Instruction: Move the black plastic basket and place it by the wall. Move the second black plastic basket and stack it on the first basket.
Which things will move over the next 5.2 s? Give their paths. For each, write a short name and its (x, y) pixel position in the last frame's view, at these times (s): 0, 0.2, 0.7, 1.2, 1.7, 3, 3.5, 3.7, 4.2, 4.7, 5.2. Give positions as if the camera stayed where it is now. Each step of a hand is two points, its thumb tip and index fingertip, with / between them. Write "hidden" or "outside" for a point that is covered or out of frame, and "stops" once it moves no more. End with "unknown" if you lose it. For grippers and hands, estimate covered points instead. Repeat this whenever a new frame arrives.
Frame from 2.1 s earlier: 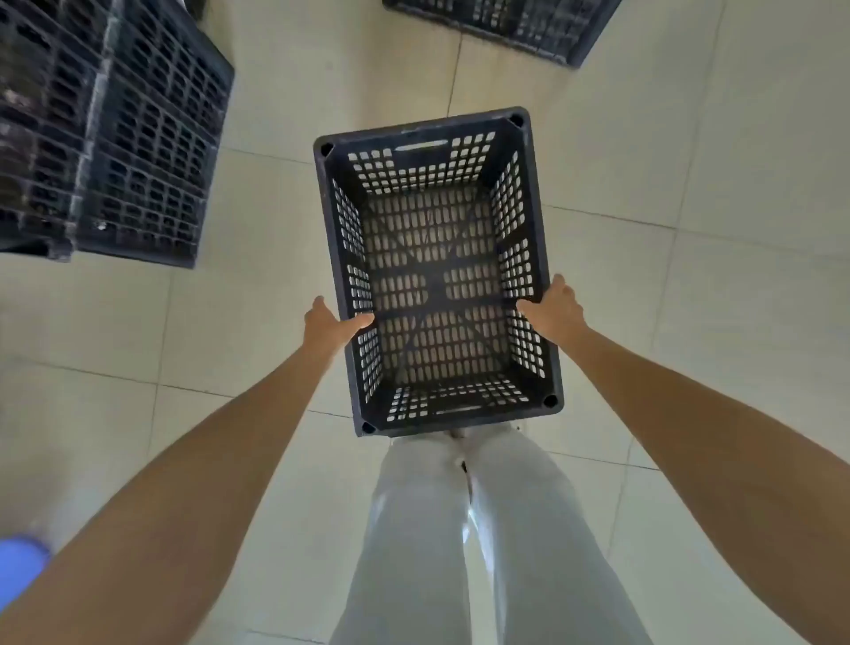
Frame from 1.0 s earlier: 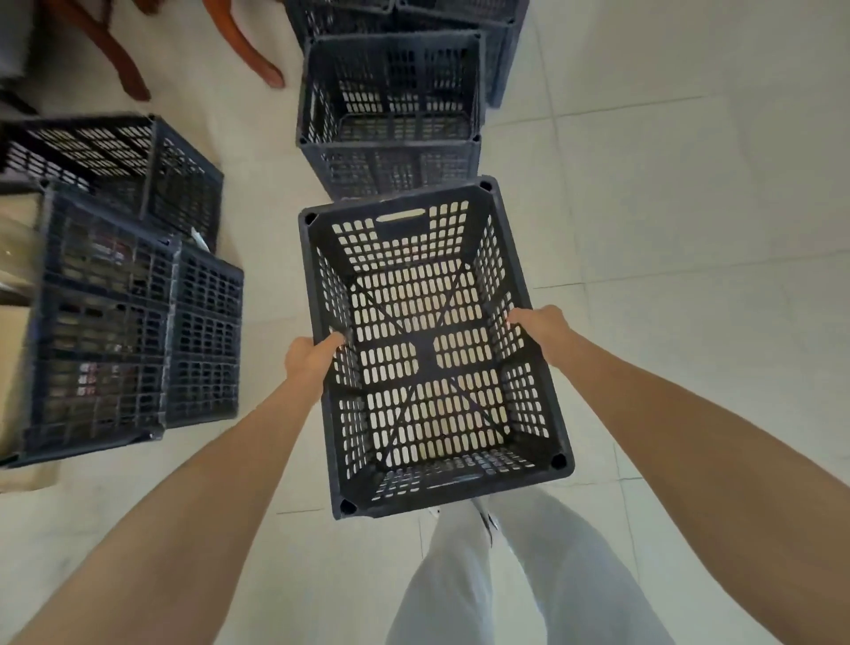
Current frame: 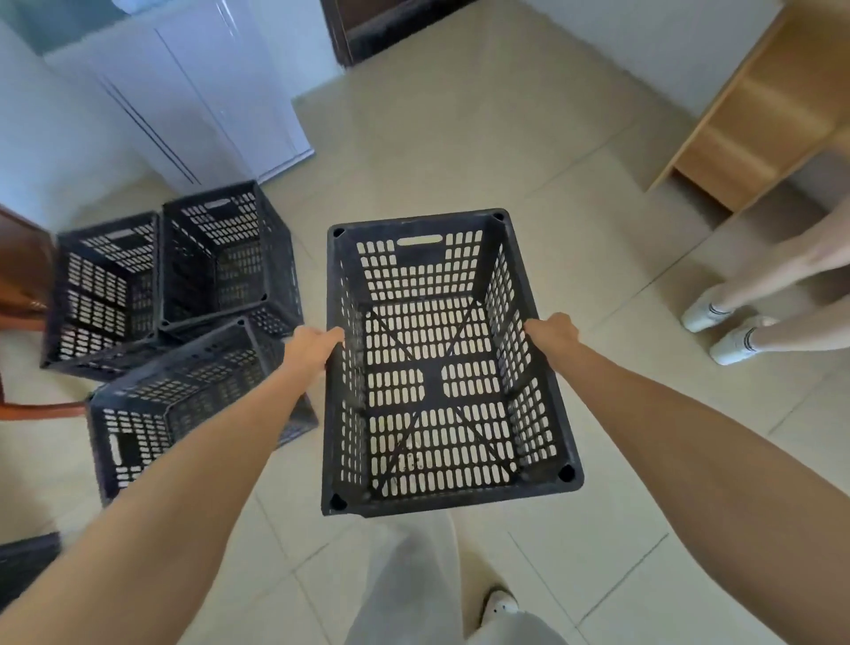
black plastic basket: (441, 366) (440, 294) (480, 164) (536, 83) (593, 39) (578, 80) (602, 69) (610, 62) (601, 71) stops
left hand: (342, 334)/(340, 349) (344, 225)/(340, 236) (433, 52)/(425, 54) outside outside (564, 42)/(561, 37) (591, 36)/(583, 42) (598, 33)/(592, 36) outside outside outside
right hand: (528, 324)/(536, 332) (525, 235)/(532, 247) (576, 91)/(578, 105) outside outside (626, 7)/(630, 12) (600, 46)/(594, 43) (614, 42)/(605, 38) outside outside outside

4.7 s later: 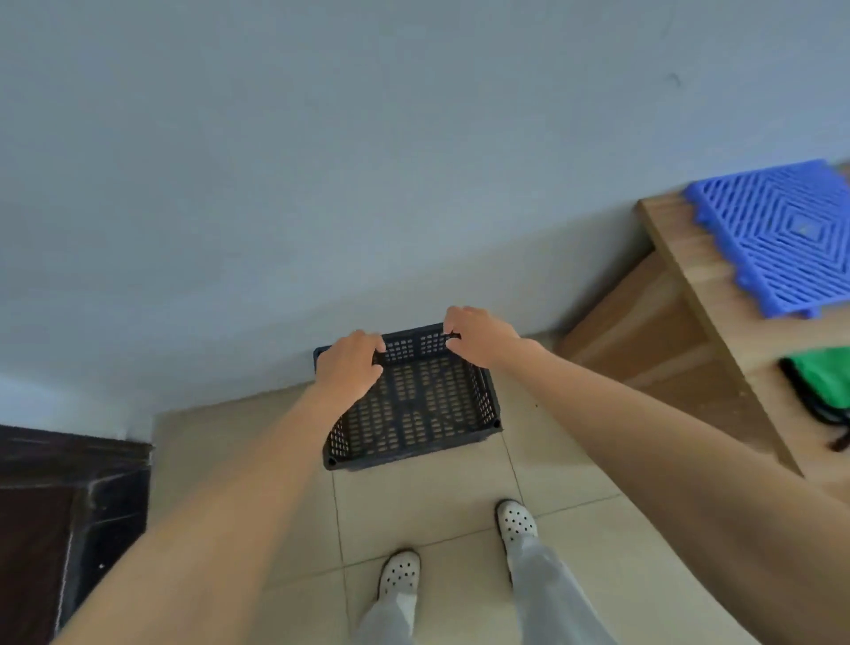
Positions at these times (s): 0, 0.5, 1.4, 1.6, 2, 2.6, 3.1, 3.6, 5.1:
left hand: (378, 360)/(383, 346) (526, 419)/(542, 406) outside unknown
right hand: (453, 335)/(448, 329) (599, 463)/(603, 446) unknown

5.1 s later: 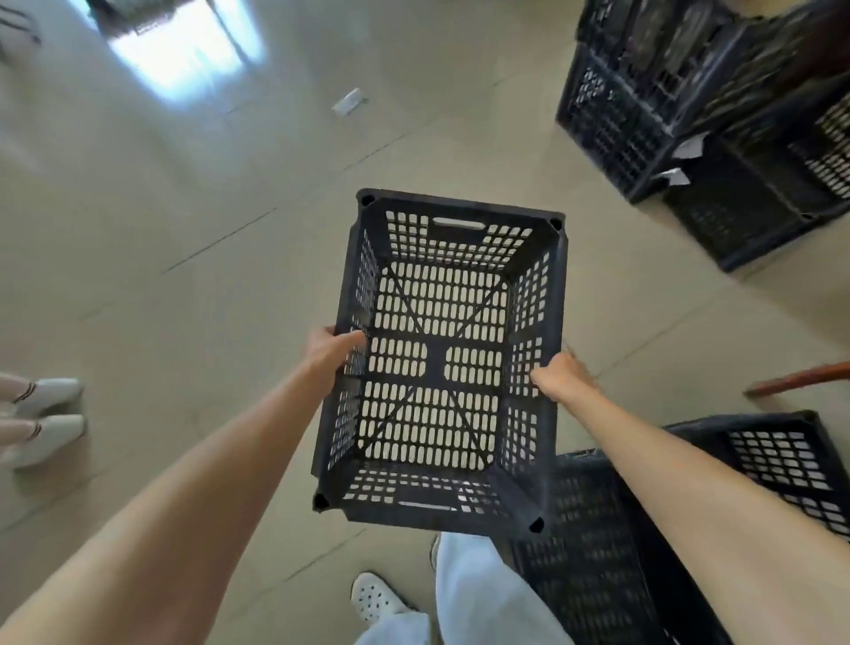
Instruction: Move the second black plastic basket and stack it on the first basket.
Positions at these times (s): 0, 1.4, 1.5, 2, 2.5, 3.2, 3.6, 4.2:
black plastic basket: (438, 362) outside outside outside outside outside outside outside
left hand: (368, 345)/(362, 341) outside outside unknown
right hand: (536, 375)/(552, 370) outside outside outside outside outside outside outside

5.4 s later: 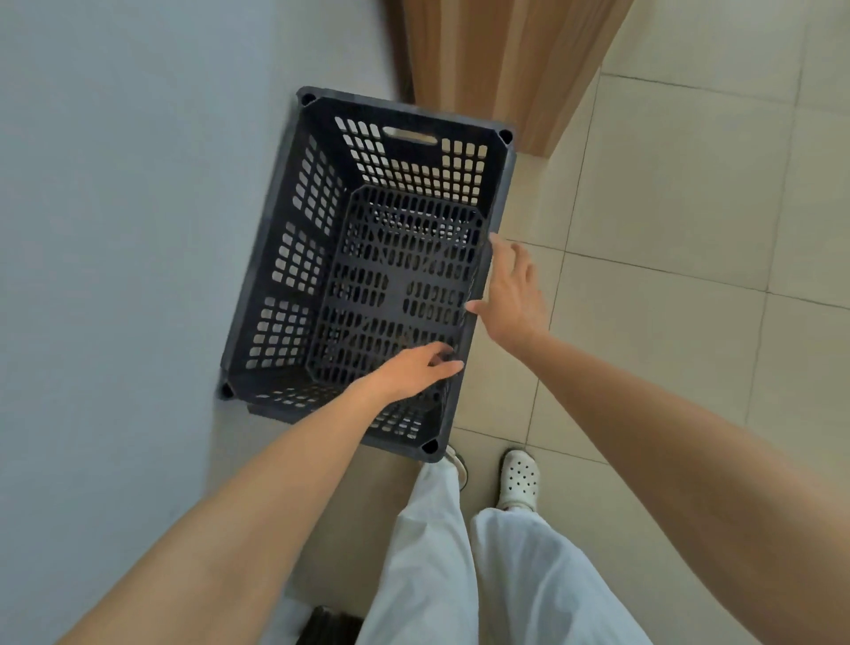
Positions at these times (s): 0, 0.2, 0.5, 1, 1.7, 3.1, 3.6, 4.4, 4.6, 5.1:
black plastic basket: (375, 273) (377, 282) (379, 276) (392, 297) (396, 308) (397, 305) (391, 283) (404, 272) (404, 270) (392, 275)
left hand: (462, 363)/(450, 350) (471, 378)/(455, 359) (460, 426)/(440, 405) (477, 438)/(460, 420) (491, 439)/(471, 427) (492, 323)/(477, 314) (522, 217)/(499, 216) (544, 212)/(519, 211) (539, 213)/(516, 214) (522, 210)/(499, 212)
right hand: (471, 302)/(496, 240) (457, 335)/(443, 301) (460, 391)/(442, 377) (481, 399)/(460, 394) (497, 395)/(472, 392) (503, 273)/(505, 217) (506, 148)/(492, 145) (525, 145)/(512, 145) (520, 144)/(507, 139) (501, 144)/(487, 137)

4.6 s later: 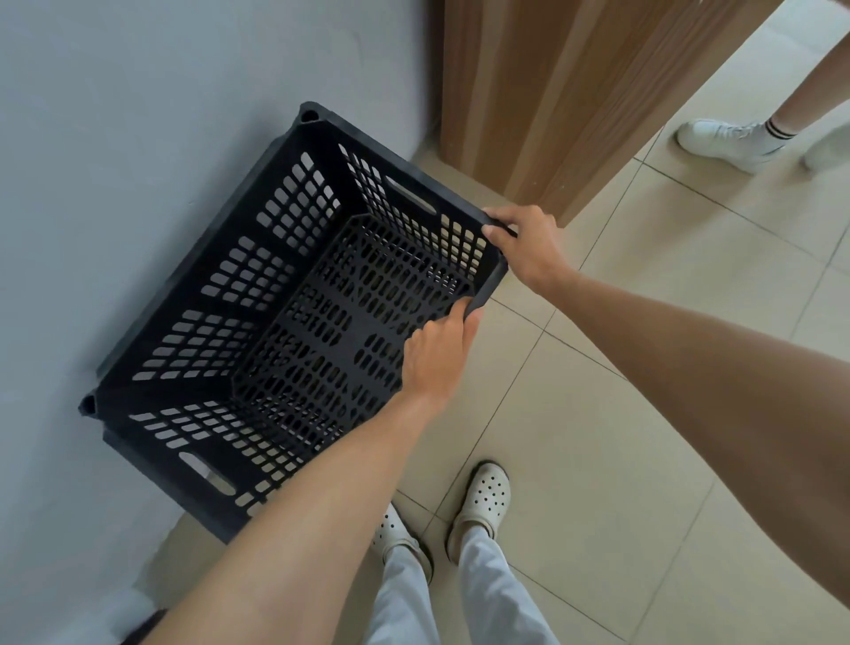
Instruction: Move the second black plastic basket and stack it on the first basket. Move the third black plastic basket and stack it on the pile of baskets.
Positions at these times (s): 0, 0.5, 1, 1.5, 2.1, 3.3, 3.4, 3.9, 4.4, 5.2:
black plastic basket: (308, 319) (293, 320) (302, 319) (298, 321) (322, 316) (313, 325) (311, 322) (277, 349) (376, 316) (376, 316)
left hand: (478, 310)/(461, 297) (463, 298)/(446, 288) (475, 310)/(458, 303) (471, 304)/(461, 301) (302, 179)/(290, 118) (213, 455)/(196, 419) (217, 453)/(208, 419) (207, 467)/(194, 419) (106, 456)/(133, 405) outside
right hand: (486, 225)/(477, 214) (468, 216)/(459, 203) (481, 228)/(474, 214) (471, 239)/(468, 222) (344, 156)/(345, 121) (169, 373)/(102, 348) (177, 383)/(100, 354) (178, 402)/(86, 366) (228, 409)/(247, 412) outside

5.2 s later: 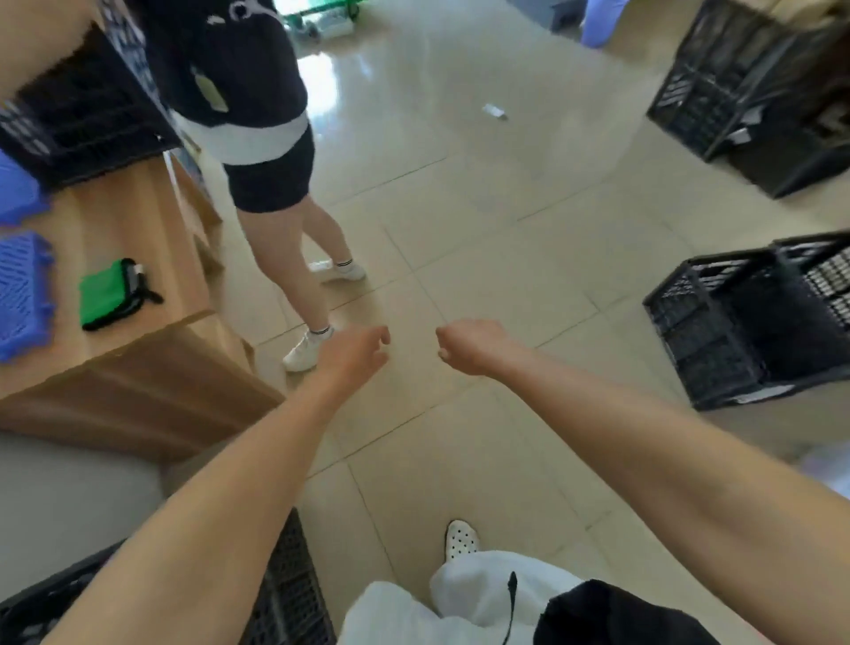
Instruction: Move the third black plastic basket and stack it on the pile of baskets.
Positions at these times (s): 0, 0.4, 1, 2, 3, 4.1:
black plastic basket: (737, 326) (737, 326) (737, 326) (737, 326) (737, 326) (698, 326)
left hand: (383, 351)/(387, 340) (576, 264)/(580, 259) (777, 229)/(782, 232) outside outside (765, 305)/(781, 324)
right hand: (441, 345)/(446, 342) (650, 291)/(649, 293) (841, 305)/(840, 302) outside (805, 268)/(794, 276) (667, 314)/(665, 322)

